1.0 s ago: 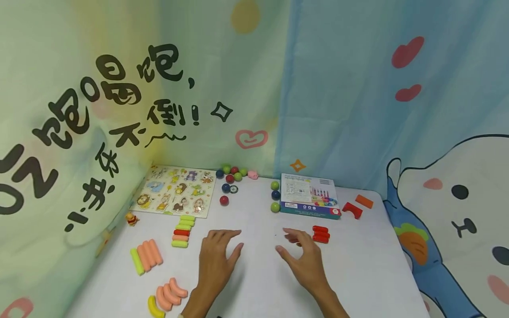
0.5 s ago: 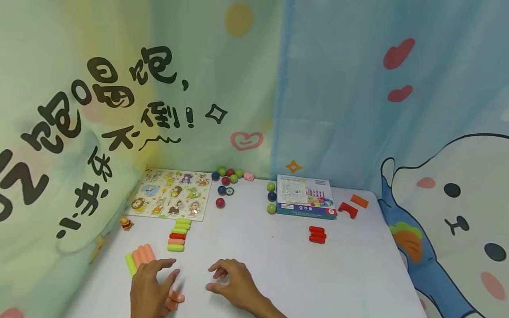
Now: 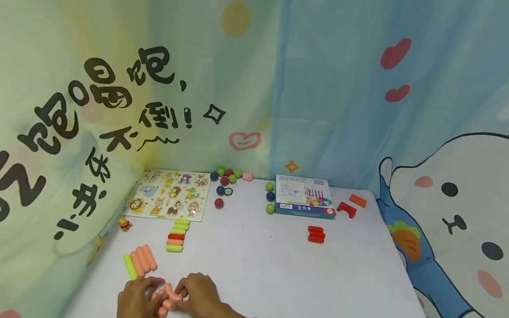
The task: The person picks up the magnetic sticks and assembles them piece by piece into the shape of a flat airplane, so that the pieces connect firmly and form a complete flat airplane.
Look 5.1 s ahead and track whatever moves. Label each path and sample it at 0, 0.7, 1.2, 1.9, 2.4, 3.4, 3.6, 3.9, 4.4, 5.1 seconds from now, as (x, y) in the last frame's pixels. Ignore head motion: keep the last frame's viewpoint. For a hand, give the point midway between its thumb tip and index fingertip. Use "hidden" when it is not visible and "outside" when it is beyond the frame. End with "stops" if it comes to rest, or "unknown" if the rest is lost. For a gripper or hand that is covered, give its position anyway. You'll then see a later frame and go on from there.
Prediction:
pink curved magnetic stick: (172, 294) (193, 270) (201, 262) (212, 243) (208, 244) (209, 236) (212, 233) (213, 239) (206, 245) (203, 247)
pink curved magnetic stick: (165, 302) (173, 295) (196, 273) (205, 264) (207, 264) (207, 261) (206, 261) (205, 262) (206, 264) (204, 266)
left hand: (175, 284) (182, 278) (202, 257) (211, 249) (212, 249) (214, 250) (213, 249) (211, 247) stops
right hand: (181, 295) (204, 273) (209, 253) (219, 239) (217, 239) (216, 234) (219, 230) (220, 236) (213, 239) (199, 223)

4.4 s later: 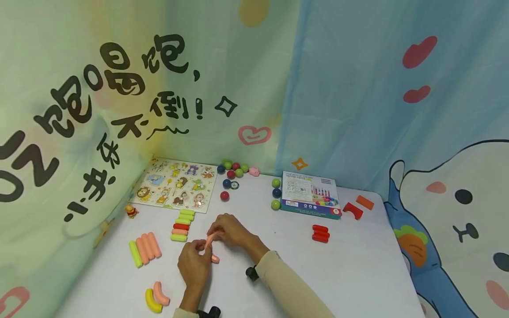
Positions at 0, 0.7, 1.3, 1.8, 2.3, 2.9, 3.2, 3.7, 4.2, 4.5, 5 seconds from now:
pink curved magnetic stick: (212, 238) (208, 239) (209, 235) (209, 233) (207, 235) (206, 236) (205, 238) (202, 242) (202, 242) (202, 242) (207, 237)
pink curved magnetic stick: (212, 256) (210, 258) (212, 259) (212, 257) (210, 259) (208, 262) (208, 263) (204, 267) (204, 268) (205, 267) (208, 264)
short lime-green magnetic stick: (187, 212) (188, 213) (214, 220) (225, 224) (223, 230) (225, 232) (221, 236) stops
short lime-green magnetic stick: (185, 216) (185, 216) (185, 216) (185, 216) (185, 216) (185, 216) (185, 216) (185, 216) (207, 224) (210, 224) (241, 233)
left hand: (215, 240) (214, 237) (218, 230) (219, 228) (218, 229) (217, 231) (216, 232) (213, 236) (213, 236) (214, 235) (216, 241)
right hand: (218, 232) (205, 215) (227, 218) (232, 223) (228, 229) (232, 230) (227, 234) (207, 217) (216, 219) (219, 221) (246, 230)

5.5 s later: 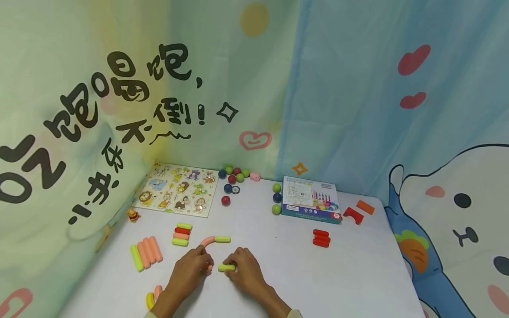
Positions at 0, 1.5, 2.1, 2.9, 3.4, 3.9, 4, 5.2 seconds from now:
red magnetic ball: (226, 201) (226, 201) (227, 202) (239, 231) (238, 240) (235, 242) stops
left hand: (219, 265) (219, 266) (220, 261) (232, 239) (234, 239) (231, 240) stops
right hand: (232, 264) (229, 244) (233, 205) (242, 228) (242, 239) (241, 240) (241, 240) (276, 211)

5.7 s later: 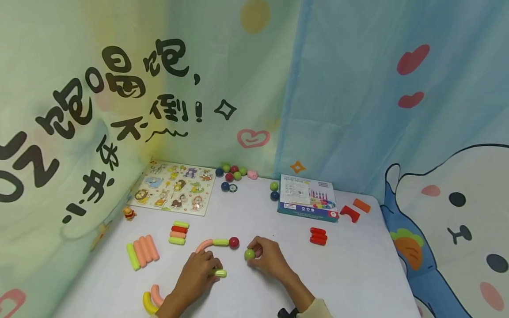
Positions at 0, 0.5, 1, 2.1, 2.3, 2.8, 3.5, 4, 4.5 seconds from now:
short lime-green magnetic stick: (181, 224) (181, 224) (181, 224) (198, 228) (209, 228) (220, 224) (231, 232) stops
green magnetic ball: (250, 255) (231, 273) stops
left hand: (228, 271) (227, 270) (226, 271) (222, 273) (222, 272) (231, 245) stops
right hand: (254, 252) (237, 268) (225, 230) (210, 228) (222, 228) (228, 223) (240, 230) (240, 207) (231, 194)

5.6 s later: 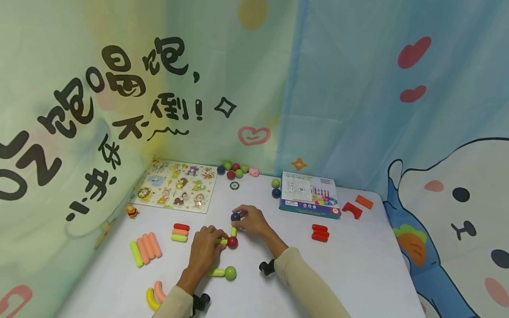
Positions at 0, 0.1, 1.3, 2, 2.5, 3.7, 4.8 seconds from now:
pink curved magnetic stick: (159, 293) (159, 293) (159, 293) (159, 293) (163, 296) (229, 204) (244, 208)
left hand: (234, 238) (234, 238) (231, 239) (194, 254) (174, 282) (238, 201) (240, 217)
right hand: (240, 216) (240, 216) (242, 219) (240, 221) (241, 221) (242, 222) (250, 204)

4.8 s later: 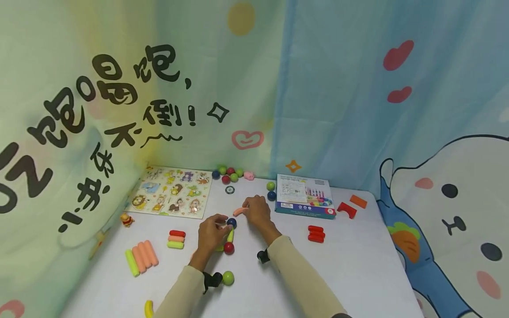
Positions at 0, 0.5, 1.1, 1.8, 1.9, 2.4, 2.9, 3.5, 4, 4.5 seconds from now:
dark blue magnetic ball: (271, 196) (271, 196) (271, 196) (270, 196) (270, 196) (260, 211) (256, 219) stops
long straight pink magnetic stick: (151, 253) (151, 253) (151, 253) (151, 253) (151, 253) (151, 253) (151, 253) (156, 248) (159, 245) (178, 232)
left hand: (236, 220) (241, 219) (241, 218) (242, 218) (242, 218) (243, 217) (247, 216) (178, 230) (167, 242) (188, 226)
right hand: (246, 208) (243, 215) (246, 213) (271, 196) (273, 196) (262, 209) (260, 218) stops

